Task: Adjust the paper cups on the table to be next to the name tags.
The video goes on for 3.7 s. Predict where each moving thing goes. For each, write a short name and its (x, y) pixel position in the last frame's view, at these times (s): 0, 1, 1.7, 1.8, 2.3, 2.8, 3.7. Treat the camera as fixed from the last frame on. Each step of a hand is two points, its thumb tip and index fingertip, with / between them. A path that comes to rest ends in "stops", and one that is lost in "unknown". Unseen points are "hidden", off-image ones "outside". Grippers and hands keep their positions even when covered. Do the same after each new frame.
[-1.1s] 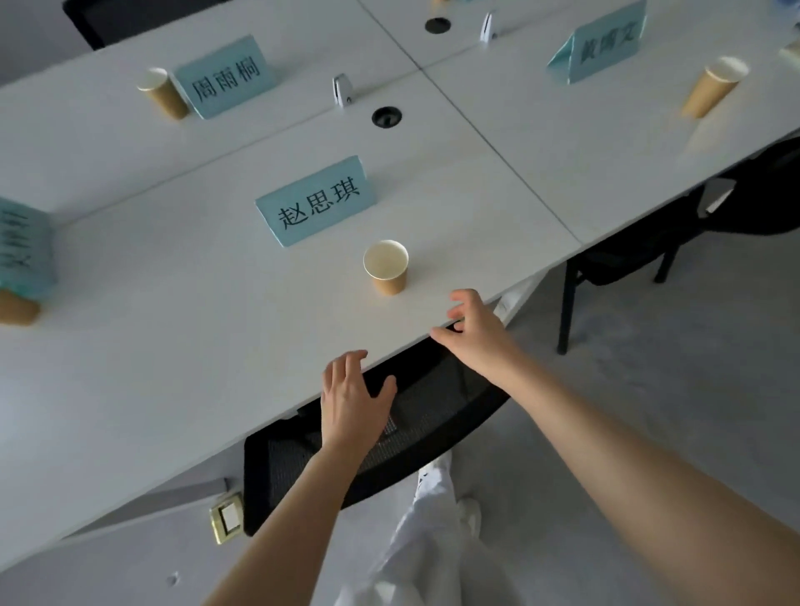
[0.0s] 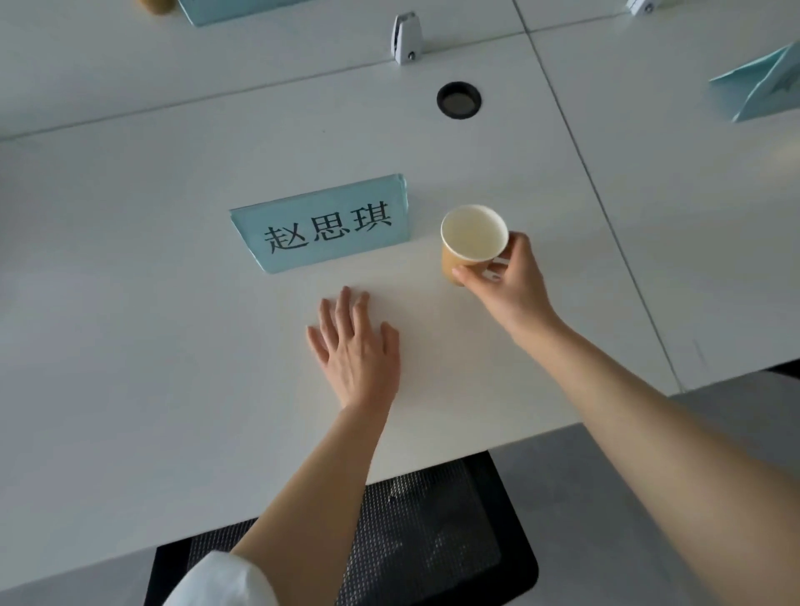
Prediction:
brown paper cup: (471, 242) (432, 201) (432, 201) (432, 201) hidden hidden hidden
left hand: (380, 329)/(361, 299) (418, 334)/(397, 308) outside outside outside outside outside/(794, 180)
right hand: (451, 270)/(487, 240) (629, 373)/(627, 351) outside outside outside outside outside

